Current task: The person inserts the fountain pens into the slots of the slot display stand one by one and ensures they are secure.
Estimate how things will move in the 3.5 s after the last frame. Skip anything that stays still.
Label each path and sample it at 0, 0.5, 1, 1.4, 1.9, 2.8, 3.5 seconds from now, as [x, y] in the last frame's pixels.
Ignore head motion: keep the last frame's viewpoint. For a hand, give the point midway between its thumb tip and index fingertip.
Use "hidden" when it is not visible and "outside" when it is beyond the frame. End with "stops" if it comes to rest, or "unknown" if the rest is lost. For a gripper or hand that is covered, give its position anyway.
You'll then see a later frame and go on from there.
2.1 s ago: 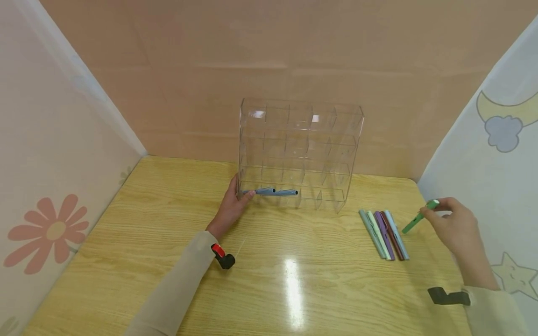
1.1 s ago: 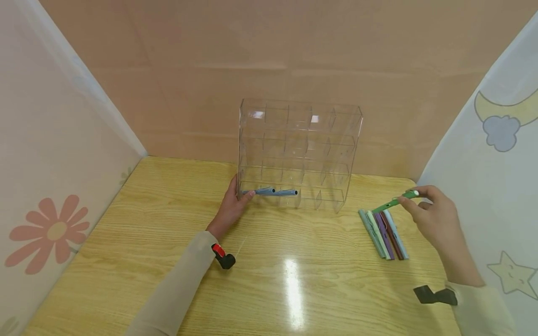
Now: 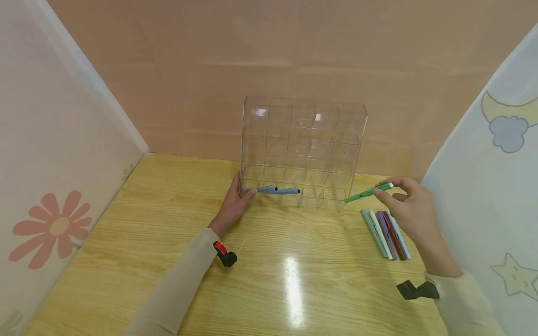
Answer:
bright green fountain pen: [369, 192] [351, 189] [334, 184] [322, 186] [315, 186] [305, 190] [306, 193]
right hand: [384, 189] [366, 184] [348, 182] [334, 183] [326, 183] [314, 187] [315, 191]

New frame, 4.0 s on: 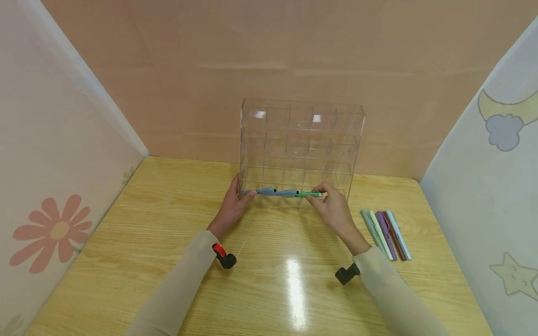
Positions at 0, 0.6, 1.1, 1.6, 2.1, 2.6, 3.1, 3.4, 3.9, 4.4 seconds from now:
right hand: [314, 196] [315, 196] [325, 194] [348, 192] [371, 194] [390, 195] [399, 201] [400, 206] [399, 212] [399, 217]

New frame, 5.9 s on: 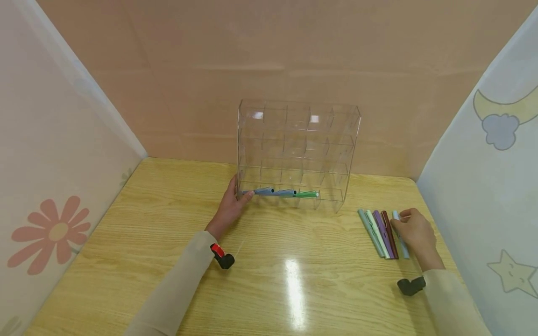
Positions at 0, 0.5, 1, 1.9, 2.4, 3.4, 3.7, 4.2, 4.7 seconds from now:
light blue fountain pen: [401, 234] [404, 235] [407, 236] [411, 234] [411, 234] [414, 226] [414, 220] [406, 215] [397, 209]
right hand: [407, 219] [410, 220] [416, 218] [420, 220] [421, 219] [425, 211] [425, 205] [418, 199] [410, 196]

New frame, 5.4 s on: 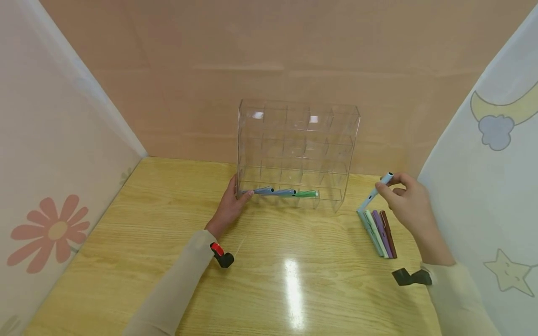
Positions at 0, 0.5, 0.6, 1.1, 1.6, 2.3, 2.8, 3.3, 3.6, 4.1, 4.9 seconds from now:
light blue fountain pen: [375, 192] [360, 185] [356, 184] [338, 181] [331, 184] [324, 191] [322, 193] stops
right hand: [387, 185] [370, 177] [366, 176] [346, 177] [336, 181] [329, 189] [328, 192] [328, 197] [329, 197] [339, 197] [340, 198]

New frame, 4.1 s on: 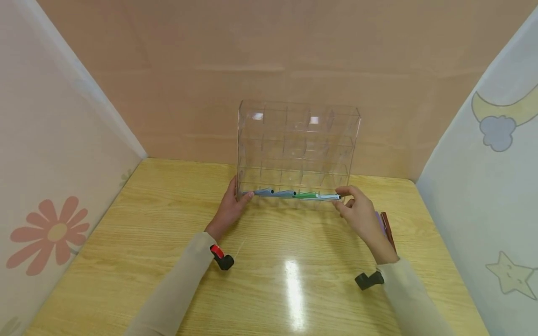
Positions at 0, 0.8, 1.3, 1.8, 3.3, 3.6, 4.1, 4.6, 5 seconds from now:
dark red-brown fountain pen: [390, 234] [390, 234] [390, 234] [390, 234] [391, 235] [391, 235] [394, 237] [400, 233] [405, 227]
right hand: [340, 198] [340, 199] [354, 202] [377, 206] [395, 224] [396, 223] [397, 224] [409, 217] [416, 219]

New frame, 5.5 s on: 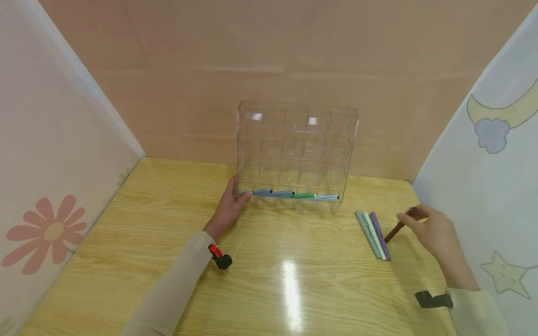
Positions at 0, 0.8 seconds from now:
dark red-brown fountain pen: [400, 225] [393, 202]
right hand: [411, 217] [415, 201]

